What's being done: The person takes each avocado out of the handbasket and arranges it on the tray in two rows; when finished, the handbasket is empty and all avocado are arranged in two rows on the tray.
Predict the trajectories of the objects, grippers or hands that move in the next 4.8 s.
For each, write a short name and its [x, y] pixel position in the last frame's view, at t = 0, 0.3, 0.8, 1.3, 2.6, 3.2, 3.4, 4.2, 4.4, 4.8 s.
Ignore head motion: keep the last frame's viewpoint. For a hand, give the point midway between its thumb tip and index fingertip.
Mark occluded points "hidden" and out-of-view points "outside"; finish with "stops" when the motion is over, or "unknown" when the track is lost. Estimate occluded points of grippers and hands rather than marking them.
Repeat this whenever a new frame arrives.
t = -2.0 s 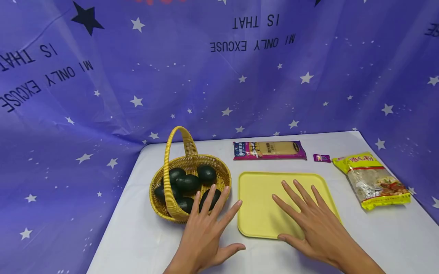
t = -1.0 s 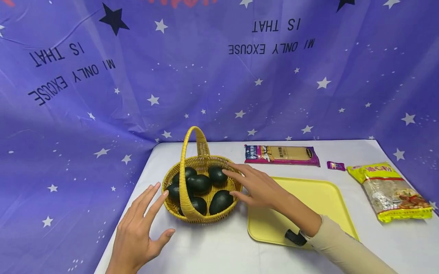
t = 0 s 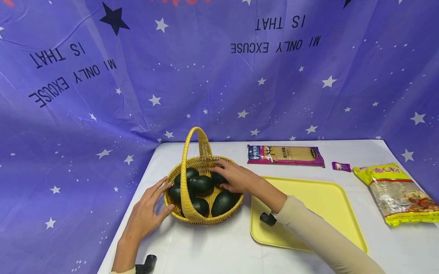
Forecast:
dark green avocado: [218, 177] [218, 176] [219, 176] [219, 175] [252, 170] [265, 179] [266, 183] [267, 189] stops
right hand: [213, 179] [213, 181] [217, 177] [213, 180] [246, 174] [260, 183] [260, 187] [260, 193] stops

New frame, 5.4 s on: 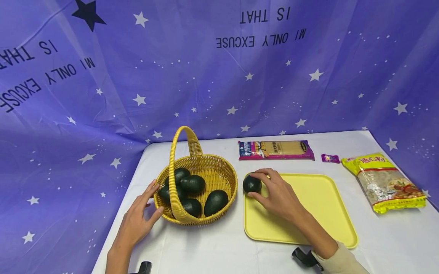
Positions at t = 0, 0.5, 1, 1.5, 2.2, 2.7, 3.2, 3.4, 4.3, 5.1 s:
right hand: [249, 186] [238, 184] [221, 187] [211, 193] [207, 201] [207, 204] [204, 205] [204, 206] [203, 207] [206, 199]

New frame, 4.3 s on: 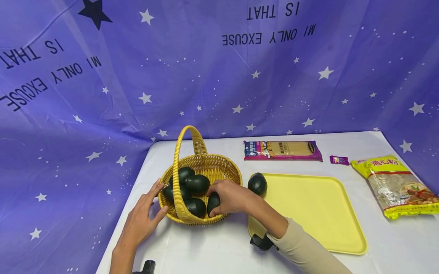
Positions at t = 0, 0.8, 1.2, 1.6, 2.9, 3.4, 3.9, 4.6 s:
dark green avocado: [216, 203] [219, 197] [223, 195] [228, 192] [251, 185] [262, 183] [270, 182] [280, 184]
right hand: [207, 208] [210, 200] [214, 197] [220, 194] [244, 189] [255, 186] [265, 185] [275, 186]

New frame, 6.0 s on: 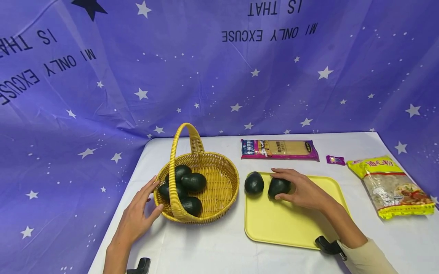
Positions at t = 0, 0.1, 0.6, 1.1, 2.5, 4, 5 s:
right hand: [272, 187] [273, 187] [272, 186] [269, 181] [242, 186] [216, 188] [203, 188]

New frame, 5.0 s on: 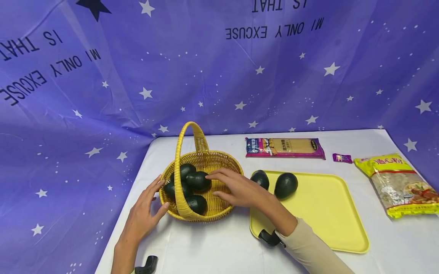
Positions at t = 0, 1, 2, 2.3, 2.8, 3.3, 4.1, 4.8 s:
dark green avocado: [198, 180] [198, 180] [197, 181] [198, 182] [199, 185] [200, 185] [207, 183] [219, 179]
right hand: [208, 187] [199, 185] [196, 182] [196, 184] [195, 187] [195, 188] [201, 186] [214, 181]

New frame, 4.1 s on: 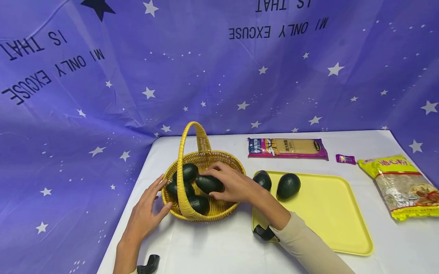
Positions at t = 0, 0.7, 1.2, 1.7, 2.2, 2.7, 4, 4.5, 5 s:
dark green avocado: [209, 183] [222, 180] [231, 178] [239, 177] [248, 177] [261, 177] [296, 177] [307, 178] [314, 181]
right hand: [204, 186] [217, 181] [226, 179] [235, 179] [245, 179] [257, 179] [294, 177] [303, 177] [310, 178]

